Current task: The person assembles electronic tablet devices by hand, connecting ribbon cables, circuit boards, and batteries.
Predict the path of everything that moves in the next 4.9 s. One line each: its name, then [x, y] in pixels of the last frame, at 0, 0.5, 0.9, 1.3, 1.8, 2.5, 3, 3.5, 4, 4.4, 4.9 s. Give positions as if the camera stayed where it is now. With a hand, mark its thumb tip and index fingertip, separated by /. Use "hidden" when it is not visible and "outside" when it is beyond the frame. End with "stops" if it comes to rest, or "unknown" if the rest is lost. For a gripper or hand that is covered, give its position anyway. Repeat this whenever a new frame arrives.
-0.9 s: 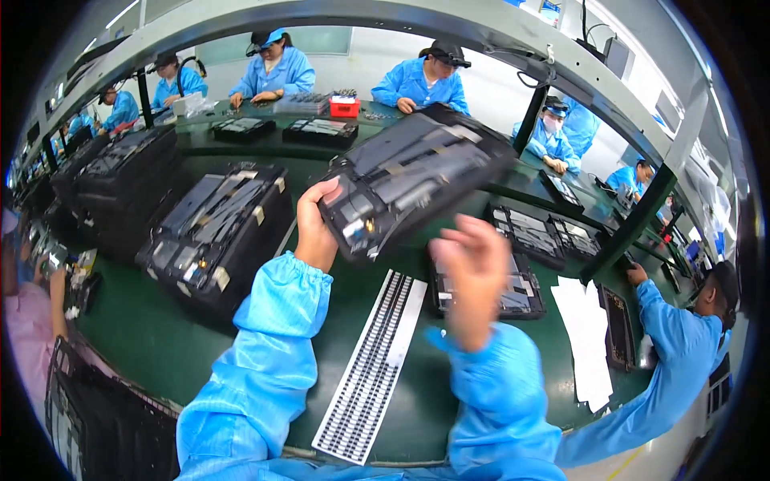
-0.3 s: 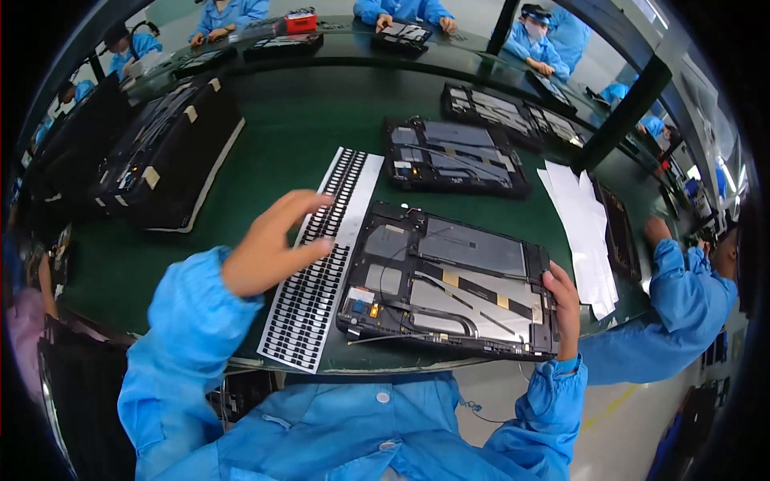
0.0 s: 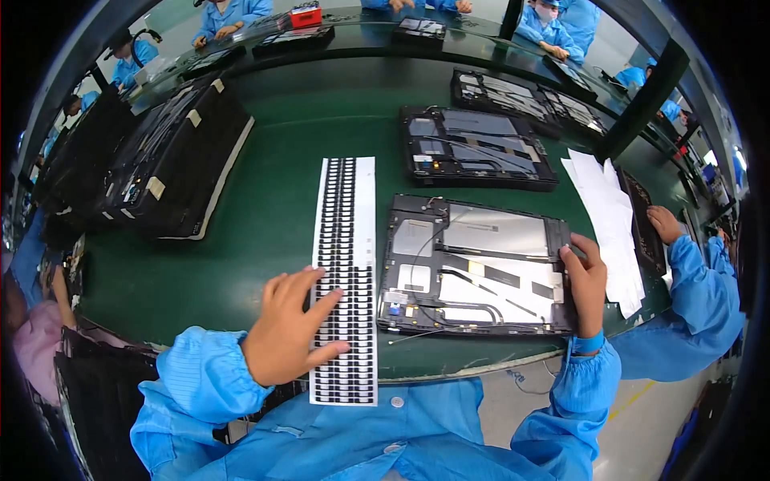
white sheet of black stickers: [345, 279] [340, 270] [340, 270] [367, 281] [359, 288] [361, 271] stops
left hand: [339, 345]/[336, 293] [397, 347]/[409, 326] [402, 244]/[416, 226] [359, 296]/[376, 256] [361, 317]/[370, 267] [387, 338]/[419, 302] [436, 347]/[454, 339] [433, 354]/[454, 336] [446, 348]/[461, 342] [447, 352]/[460, 343] [451, 362]/[458, 348]
right hand: [565, 253]/[569, 241] [578, 298]/[582, 286] [534, 353]/[536, 328] [463, 316]/[459, 299] [386, 281]/[393, 276] [531, 343]/[538, 341] [500, 330]/[507, 325] [499, 335]/[505, 330] [502, 339]/[510, 326] [496, 338]/[501, 323] [502, 342]/[500, 329]

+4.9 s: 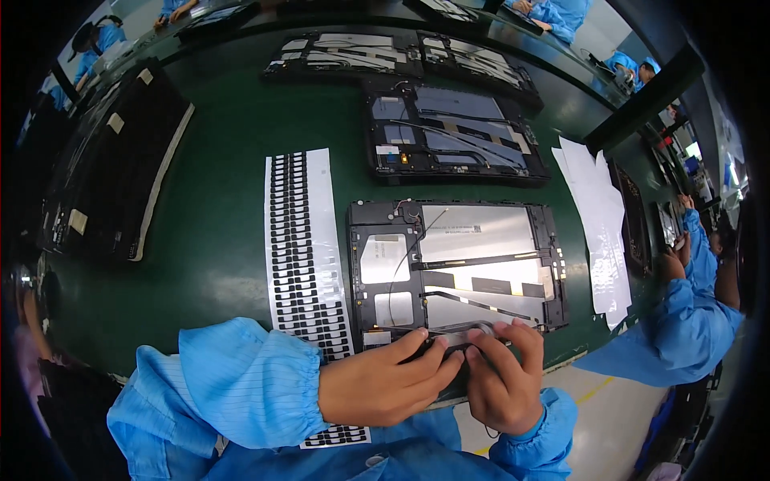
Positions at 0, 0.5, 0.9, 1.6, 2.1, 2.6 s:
black tablet chassis with ribbon cables: [344, 55] [344, 55] [326, 65] [452, 116] stops
left hand: [420, 392]/[427, 374] [261, 89]/[256, 70] [272, 77]/[244, 72] [399, 136]/[361, 108] [307, 308]/[319, 253] [302, 319]/[314, 260]
right hand: [478, 366]/[475, 354] [592, 204]/[585, 176] [368, 67]/[386, 71] [534, 129]/[540, 126] [424, 327]/[422, 310] [296, 308]/[317, 290]

